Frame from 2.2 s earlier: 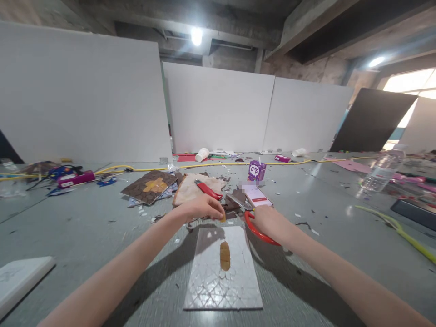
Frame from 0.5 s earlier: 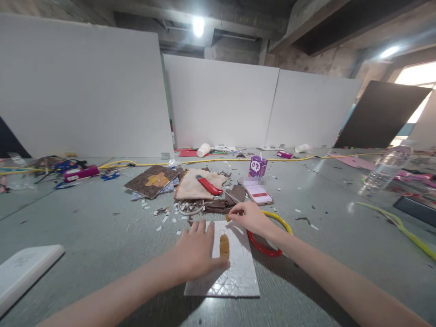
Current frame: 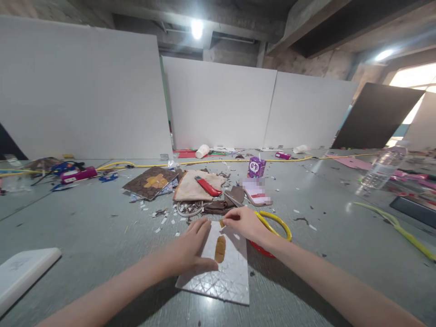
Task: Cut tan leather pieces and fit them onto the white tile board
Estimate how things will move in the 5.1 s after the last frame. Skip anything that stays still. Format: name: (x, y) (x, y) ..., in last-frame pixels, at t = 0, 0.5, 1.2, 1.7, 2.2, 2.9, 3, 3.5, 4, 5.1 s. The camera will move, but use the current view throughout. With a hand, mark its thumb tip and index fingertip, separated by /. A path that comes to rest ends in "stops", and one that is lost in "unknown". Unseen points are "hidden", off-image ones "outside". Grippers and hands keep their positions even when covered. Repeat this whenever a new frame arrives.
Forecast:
small tan leather piece: (222, 223) (227, 219) (230, 219) (225, 230) (224, 231) (225, 235) stops
left hand: (217, 268)/(215, 225) (204, 266)/(210, 217) (218, 259)/(220, 218) (222, 255)/(220, 222) (223, 255)/(221, 224) (222, 256)/(227, 234) stops
right hand: (225, 221)/(222, 224) (228, 218)/(227, 220) (231, 218)/(230, 221) (226, 228)/(225, 232) (227, 230)/(227, 234) (226, 229)/(225, 234) (226, 230)/(225, 234) (225, 222)/(226, 229) (228, 214)/(228, 226) (229, 215)/(227, 228)

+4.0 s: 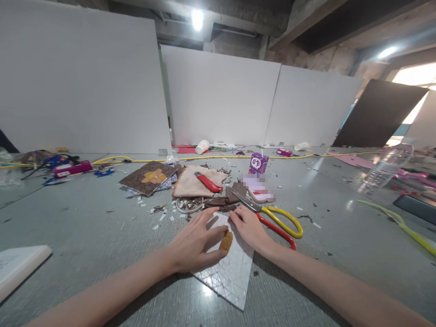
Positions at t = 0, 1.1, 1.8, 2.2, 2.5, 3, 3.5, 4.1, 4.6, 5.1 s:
left hand: (223, 254)/(230, 233) (223, 255)/(228, 234) (222, 254)/(225, 229) (222, 253)/(221, 228) (222, 254)/(220, 229) (223, 255)/(222, 229) (223, 254)/(222, 229) (223, 256)/(223, 232) stops
right hand: (230, 211)/(230, 224) (231, 212)/(229, 225) (232, 214)/(229, 225) (230, 225)/(222, 226) (228, 228)/(224, 229) (226, 226)/(222, 224) (227, 229)/(225, 231) (230, 225)/(227, 227) (232, 228)/(223, 231) (230, 228)/(224, 232)

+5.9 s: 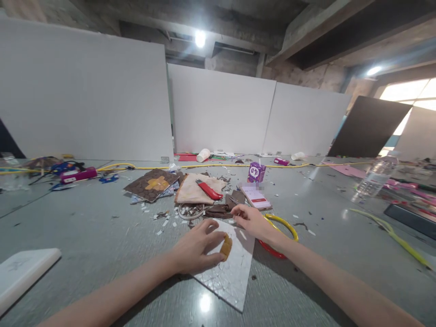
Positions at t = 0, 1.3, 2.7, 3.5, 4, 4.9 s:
scissors with red and yellow handles: (268, 224) (268, 224) (206, 193) (209, 194) stops
red and black utility knife: (208, 190) (203, 184) (208, 184) (243, 220) (244, 222) (262, 210)
right hand: (236, 217)/(230, 215) (207, 188)/(208, 183) (208, 195)/(211, 186) (239, 213)/(236, 212) (239, 212)/(237, 220) (248, 206)/(242, 201)

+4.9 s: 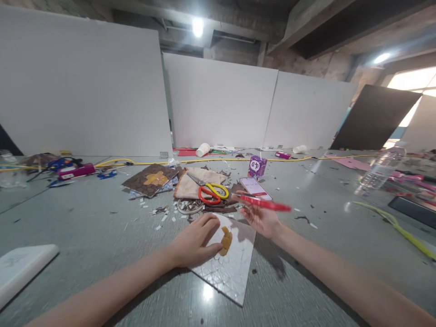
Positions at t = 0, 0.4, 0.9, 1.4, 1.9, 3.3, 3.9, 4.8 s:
red and black utility knife: (262, 203) (259, 200) (243, 200) (241, 202) (244, 205) (256, 203) stops
right hand: (247, 199)/(242, 194) (233, 207)/(233, 205) (227, 218)/(231, 216) (225, 222)/(229, 217) (226, 217)/(236, 215) (230, 209)/(231, 216) (227, 216)/(229, 225) (229, 213)/(230, 222)

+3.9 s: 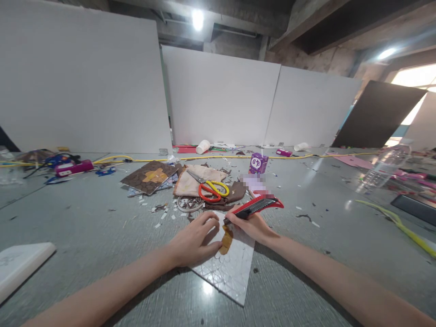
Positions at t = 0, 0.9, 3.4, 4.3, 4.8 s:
red and black utility knife: (255, 205) (256, 204) (260, 207) (259, 209) (256, 220)

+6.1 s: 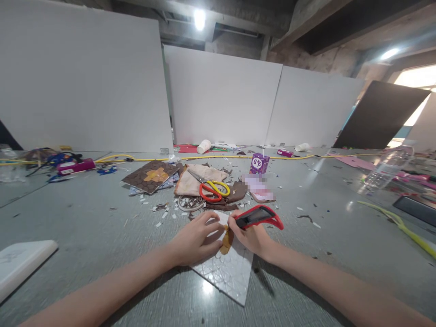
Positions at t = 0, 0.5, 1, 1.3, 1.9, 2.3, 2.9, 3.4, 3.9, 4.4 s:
red and black utility knife: (256, 217) (261, 205) (256, 205) (257, 206) (243, 204) (244, 204) (244, 205) (261, 201) (259, 212) (258, 221)
right hand: (231, 220)/(231, 227) (234, 210)/(233, 219) (231, 214)/(235, 206) (232, 216)/(238, 210) (226, 219)/(234, 217) (227, 219)/(235, 221) (226, 223)/(234, 218) (232, 214)/(234, 213) (230, 222)/(230, 222) (232, 228)/(230, 229)

